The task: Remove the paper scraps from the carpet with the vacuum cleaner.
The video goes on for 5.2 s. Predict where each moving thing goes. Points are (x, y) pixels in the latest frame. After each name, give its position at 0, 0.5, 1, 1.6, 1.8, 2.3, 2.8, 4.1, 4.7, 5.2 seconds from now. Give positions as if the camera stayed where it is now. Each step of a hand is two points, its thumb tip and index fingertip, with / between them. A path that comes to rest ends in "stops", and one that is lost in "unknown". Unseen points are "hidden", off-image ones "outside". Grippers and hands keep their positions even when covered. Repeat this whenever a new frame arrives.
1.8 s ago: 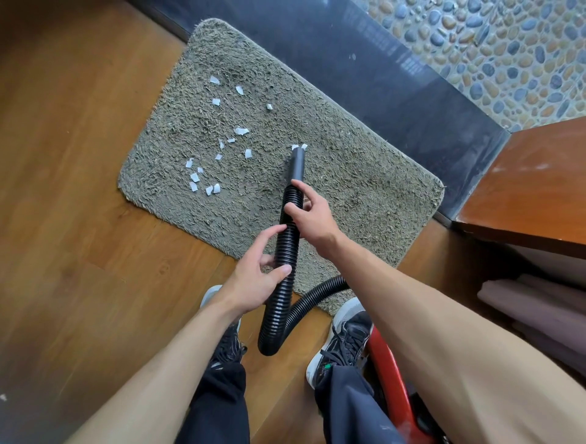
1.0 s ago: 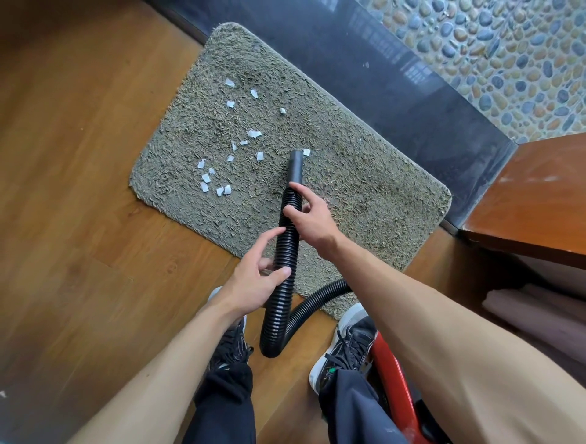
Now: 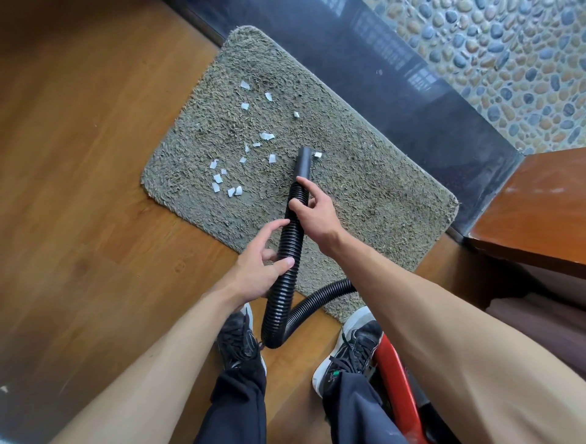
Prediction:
black ribbed vacuum hose with nozzle: (290, 244) (301, 254) (291, 257) (264, 260) (259, 269) (244, 296) (227, 293) (219, 282) (215, 268) (229, 263)
left hand: (292, 258)/(293, 220) (303, 266)/(305, 228) (294, 273)/(292, 233) (267, 279)/(257, 239) (261, 290)/(252, 250) (249, 318)/(236, 279) (230, 315)/(212, 276) (220, 303)/(203, 265) (218, 287)/(200, 250) (230, 282)/(216, 244)
right hand: (291, 201)/(296, 177) (305, 210)/(310, 187) (289, 215)/(291, 190) (253, 219)/(252, 193) (250, 228)/(248, 204) (233, 257)/(231, 231) (212, 254)/(208, 227) (206, 243)/(201, 217) (199, 228)/(194, 203) (217, 223)/(213, 197)

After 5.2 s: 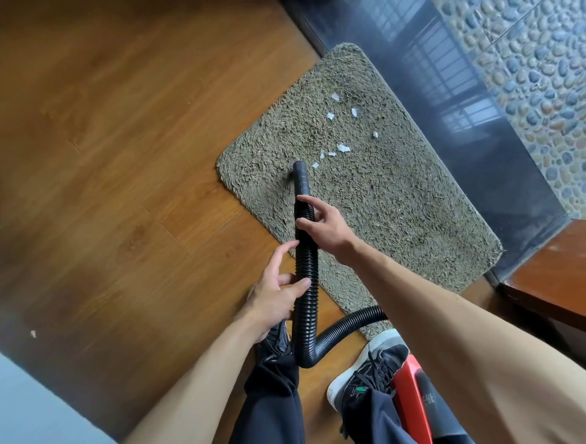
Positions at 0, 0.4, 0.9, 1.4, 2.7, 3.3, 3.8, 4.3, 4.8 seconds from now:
black ribbed vacuum hose with nozzle: (307, 262) (320, 258) (314, 257) (325, 254) (326, 235) (336, 227) (341, 224) (342, 216) (369, 205)
left hand: (308, 280)/(304, 241) (320, 274)/(320, 233) (314, 277)/(314, 235) (327, 272)/(326, 232) (329, 250)/(331, 211) (338, 242)/(340, 204) (342, 237)/(347, 199) (342, 230)/(347, 192) (373, 213)/(378, 178)
right hand: (299, 221)/(298, 196) (317, 216)/(320, 192) (311, 217)/(311, 194) (319, 213)/(318, 190) (318, 197)/(318, 173) (335, 190)/(336, 168) (341, 187)/(343, 165) (342, 180)/(345, 158) (372, 170)/(376, 149)

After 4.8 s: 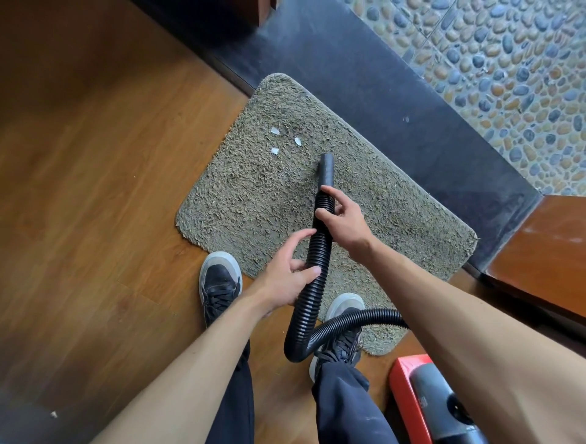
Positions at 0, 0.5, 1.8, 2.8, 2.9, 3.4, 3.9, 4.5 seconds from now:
black ribbed vacuum hose with nozzle: (319, 253) (294, 241) (273, 231) (276, 244) (278, 241) (264, 246) (322, 248) (376, 270)
left hand: (318, 268)/(319, 229) (292, 259)/(292, 220) (271, 249)/(267, 211) (272, 263)/(272, 224) (273, 260)/(273, 221) (261, 266)/(257, 227) (320, 259)/(324, 223) (382, 278)/(386, 244)
right hand: (317, 213)/(319, 188) (288, 200)/(291, 175) (261, 191)/(263, 167) (264, 204)/(269, 181) (265, 201)/(271, 178) (251, 208)/(253, 185) (320, 206)/(328, 183) (382, 232)/(388, 208)

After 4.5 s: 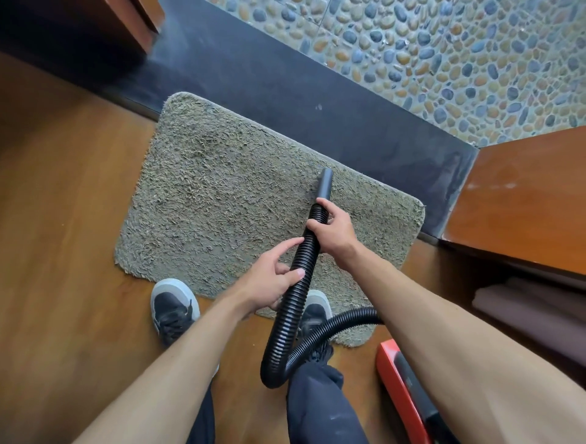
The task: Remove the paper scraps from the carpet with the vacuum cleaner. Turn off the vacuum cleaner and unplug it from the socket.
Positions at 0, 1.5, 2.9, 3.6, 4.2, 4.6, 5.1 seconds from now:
black ribbed vacuum hose with nozzle: (303, 264) (192, 312) (250, 368) (284, 400) outside outside outside
left hand: (303, 271)/(305, 235) (181, 331)/(185, 291) (246, 393)/(256, 351) (280, 432)/(294, 385) outside outside outside
right hand: (303, 224)/(311, 199) (185, 267)/(201, 242) (258, 324)/(269, 295) (295, 344)/(308, 317) (388, 417)/(427, 396) outside outside

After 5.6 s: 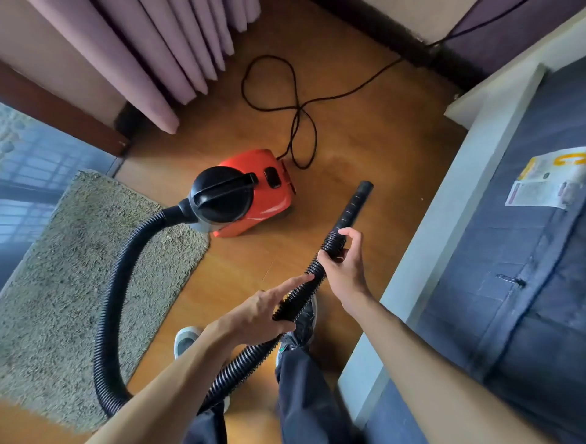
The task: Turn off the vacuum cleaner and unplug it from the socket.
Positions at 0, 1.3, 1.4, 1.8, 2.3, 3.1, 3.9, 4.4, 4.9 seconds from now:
black ribbed vacuum hose with nozzle: (293, 304) (281, 297) (281, 298) (282, 301) (285, 300) (283, 315) (271, 315) (278, 330) (362, 231)
left hand: (291, 322)/(314, 271) (280, 293)/(294, 260) (282, 293)/(295, 259) (281, 289)/(293, 258) (278, 290)/(292, 258) (287, 314)/(302, 279) (272, 320)/(288, 287) (274, 304)/(275, 271) (307, 224)/(295, 161)
right hand: (320, 253)/(338, 232) (281, 228)/(296, 202) (268, 216)/(281, 183) (259, 215)/(269, 179) (269, 205)/(281, 183) (302, 281)/(325, 256) (296, 289)/(313, 271) (304, 289)/(320, 271) (361, 245)/(386, 194)

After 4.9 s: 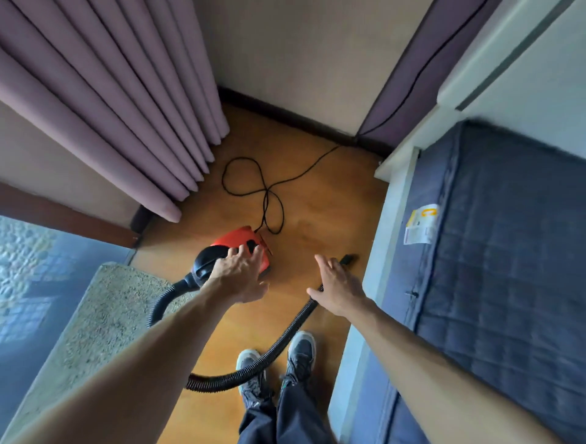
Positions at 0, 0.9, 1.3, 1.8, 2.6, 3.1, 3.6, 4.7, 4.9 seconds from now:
black power cord with plug: (316, 163) (316, 163) (316, 163) (316, 163) (316, 163) (316, 163) (456, 37) (446, 55) (448, 53)
left hand: (270, 279)/(260, 243) (358, 100)/outside outside outside outside (472, 32)/(468, 3) (447, 48)/(452, 48) (439, 71)/(442, 72) (437, 74)/(444, 77)
right hand: (306, 286)/(317, 252) (555, 113)/outside outside outside outside outside outside outside outside

